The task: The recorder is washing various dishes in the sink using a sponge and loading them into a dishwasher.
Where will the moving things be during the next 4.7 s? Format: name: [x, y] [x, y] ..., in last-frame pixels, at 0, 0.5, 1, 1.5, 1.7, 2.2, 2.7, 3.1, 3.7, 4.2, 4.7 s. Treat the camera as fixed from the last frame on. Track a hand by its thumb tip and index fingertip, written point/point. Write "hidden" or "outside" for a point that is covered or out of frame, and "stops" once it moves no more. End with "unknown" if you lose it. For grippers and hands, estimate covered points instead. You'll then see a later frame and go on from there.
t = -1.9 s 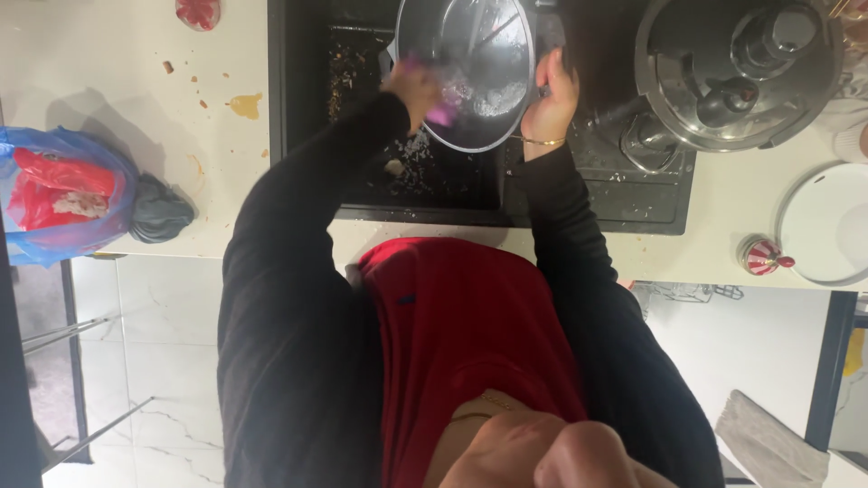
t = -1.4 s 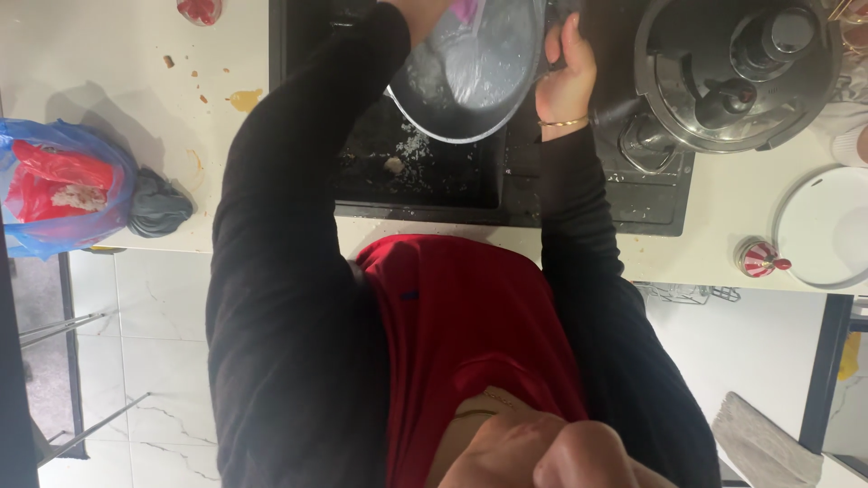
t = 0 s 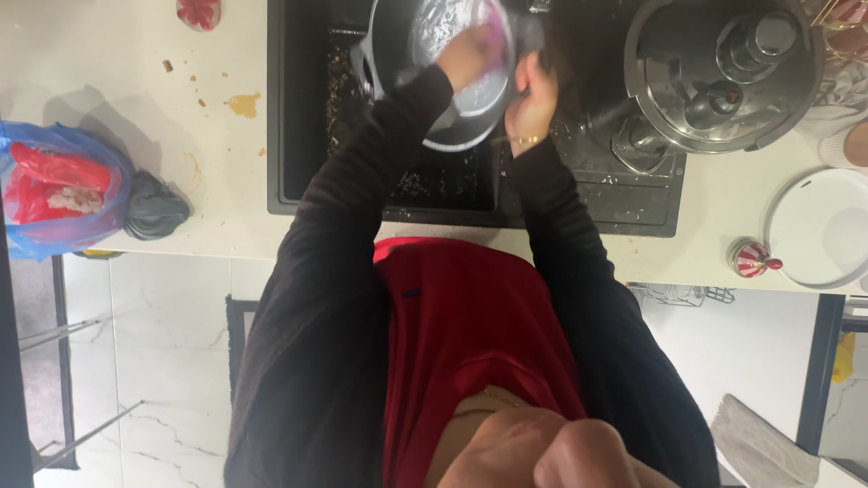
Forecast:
dark two-handled pot: [442, 68] [457, 58] [445, 81] [370, 50] [349, 40] [355, 67] [409, 147] [478, 239] [651, 391] [641, 382] [615, 360]
purple sponge: [494, 38] [510, 197] [530, 193] stops
grey wire dishwasher rack: [685, 296] [685, 296] [685, 296] [685, 296] [685, 296] [685, 296] [685, 296] [685, 296] [685, 296] [631, 280] [601, 252]
left hand: [498, 56]/[496, 52] [500, 214]/[514, 185] [376, 73]/[366, 55] [290, 46]/outside [260, 45]/outside [259, 80]/[256, 32] [323, 153]/[354, 132] [409, 210]/[413, 192] [546, 327]/[554, 309] [551, 296]/[553, 285] [543, 263]/[549, 247]
right hand: [536, 55]/[530, 82] [497, 36]/[499, 44] [565, 50]/[555, 79] [541, 22]/[539, 19] [547, 21]/[546, 26] [506, 79]/[446, 104] [503, 185]/[483, 195] [544, 314]/[540, 295] [634, 461]/[644, 443] [638, 446]/[638, 432] [627, 419]/[625, 401]

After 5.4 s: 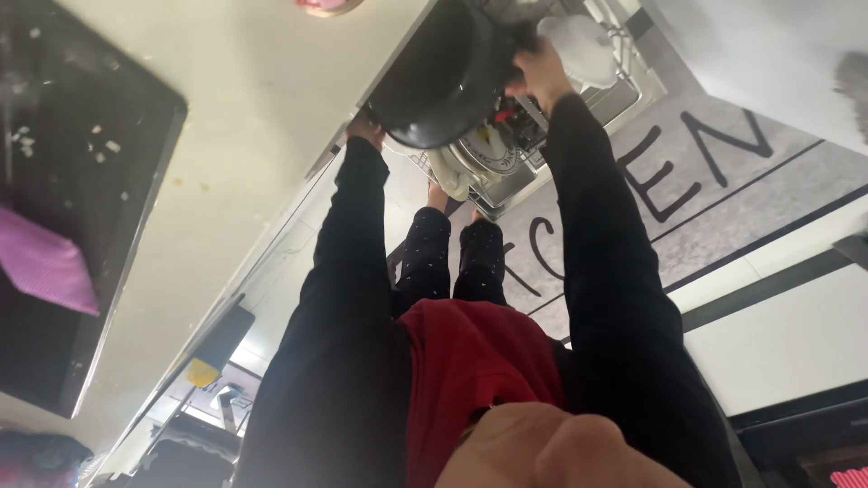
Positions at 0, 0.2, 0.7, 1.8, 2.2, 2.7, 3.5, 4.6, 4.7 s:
dark two-handled pot: [437, 75] [439, 75] [461, 66] [416, 40] stops
left hand: [363, 103]/[370, 95] [357, 85]/[361, 71] [367, 41]/[360, 24] [463, 191]/[470, 167] [472, 336]/[485, 320] outside outside unknown
right hand: [517, 52]/[522, 41] [492, 30]/[522, 16] [502, 35]/[511, 29] [500, 231]/[496, 210] [560, 350]/[565, 334] [661, 482]/[679, 477] outside unknown

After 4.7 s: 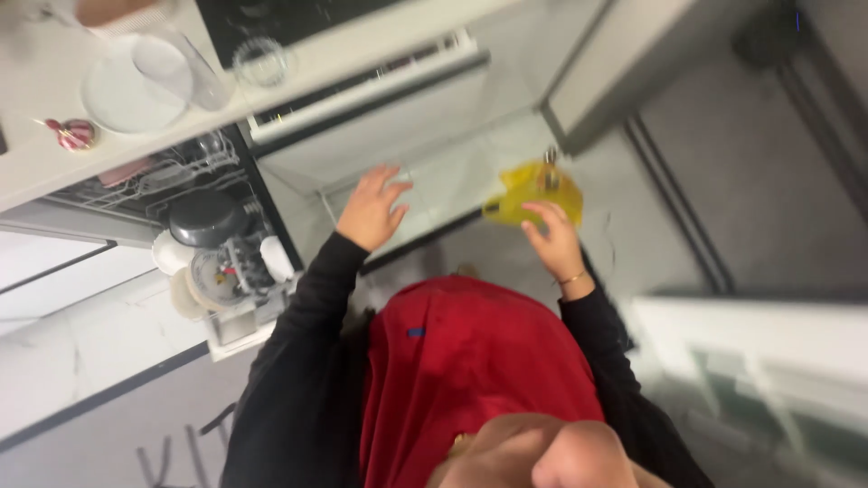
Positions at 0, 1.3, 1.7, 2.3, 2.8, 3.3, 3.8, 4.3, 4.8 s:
grey frying pan: hidden outside outside outside [403, 73] [282, 287] outside outside outside
steel lid with black knob: hidden outside outside [187, 27] outside outside outside outside outside
left hand: [405, 205]/[409, 184] outside outside [198, 6]/outside [292, 436]/[264, 429] outside outside outside outside
right hand: [526, 226]/[528, 209] outside outside [525, 68]/[518, 66] [538, 155]/[530, 155] [442, 319]/[436, 316] [330, 487]/[329, 487] outside/[149, 485] outside

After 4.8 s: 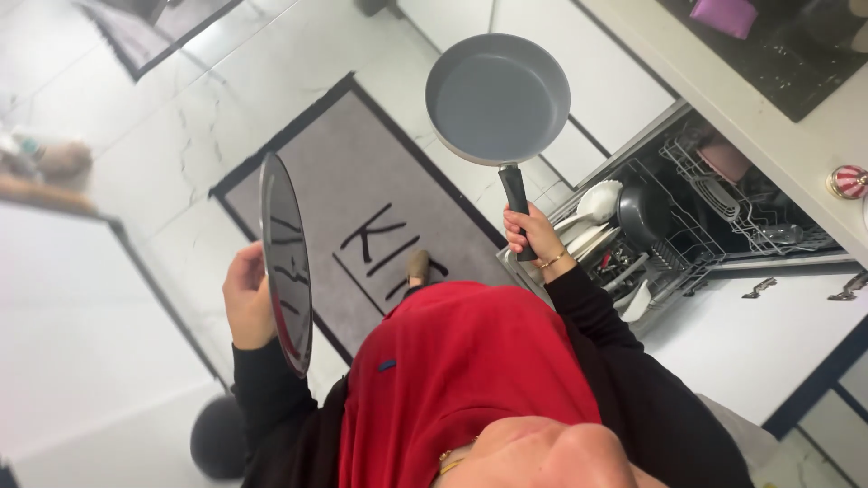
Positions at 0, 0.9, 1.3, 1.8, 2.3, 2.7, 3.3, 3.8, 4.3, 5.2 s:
grey frying pan: [498, 99] outside outside outside stops
steel lid with black knob: [286, 264] outside outside outside [618, 1] [614, 227] [673, 308] [655, 318] [645, 323] [666, 295]
left hand: [281, 259]/[276, 242] outside outside outside outside [608, 35]/[633, 29] [627, 177]/[642, 182] [612, 213]/[619, 218] [609, 216]/[616, 220] [652, 185]/[664, 187]
right hand: [508, 211]/[508, 211] outside outside outside [574, 71]/[573, 83] [586, 253]/[587, 257] [676, 321]/[677, 323] [655, 325]/[659, 326] [642, 329]/[653, 330] [632, 258]/[658, 275]

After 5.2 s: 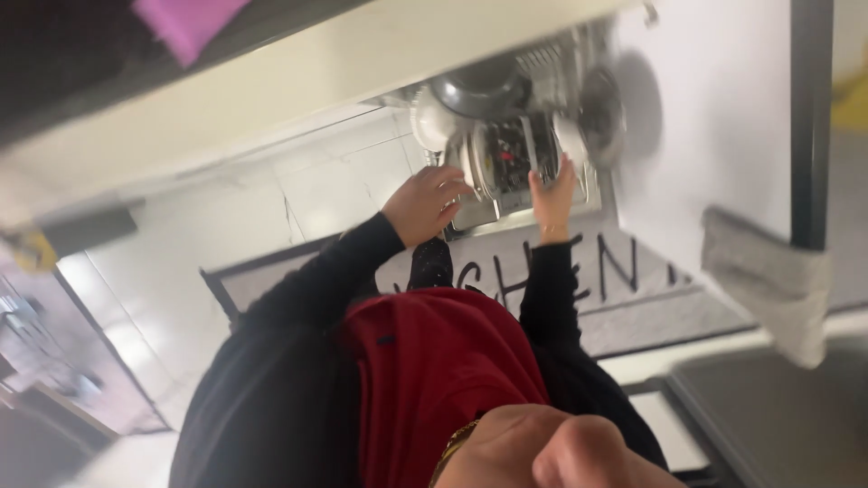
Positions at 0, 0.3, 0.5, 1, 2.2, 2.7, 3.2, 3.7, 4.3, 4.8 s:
left hand: [455, 204]/[466, 188] [353, 176]/[355, 153] [267, 170]/[257, 143] outside unknown
right hand: [531, 171]/[570, 150] [458, 184]/[459, 148] [415, 182]/[409, 147] [304, 155]/[286, 123] [226, 122]/[206, 100] [242, 204]/[224, 191] [107, 261]/[80, 255] outside outside outside

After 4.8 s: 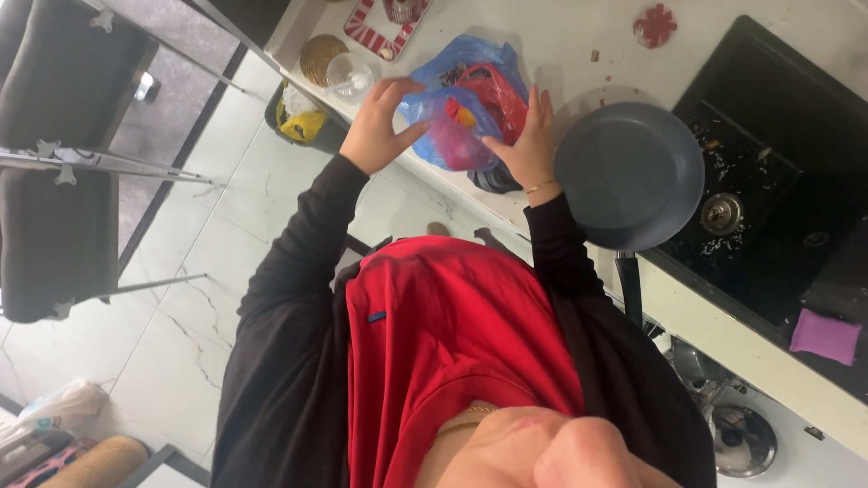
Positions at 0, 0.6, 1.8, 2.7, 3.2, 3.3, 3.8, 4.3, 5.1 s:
blue plastic bag with red liner: [465, 106] [474, 105] [472, 107] [471, 115] [471, 115] [471, 115] [471, 115] [449, 68] [470, 87]
left hand: [425, 128]/[420, 88] [418, 128]/[429, 110] [538, 21]/outside [434, 171]/[452, 159] [394, 140]/[406, 125] [391, 132]/[401, 117] [421, 136]/[404, 93] [383, 80]/[391, 52] [410, 175]/[428, 144]
right hand: [484, 139]/[536, 83] [487, 148]/[506, 108] [489, 200]/[489, 188] unknown

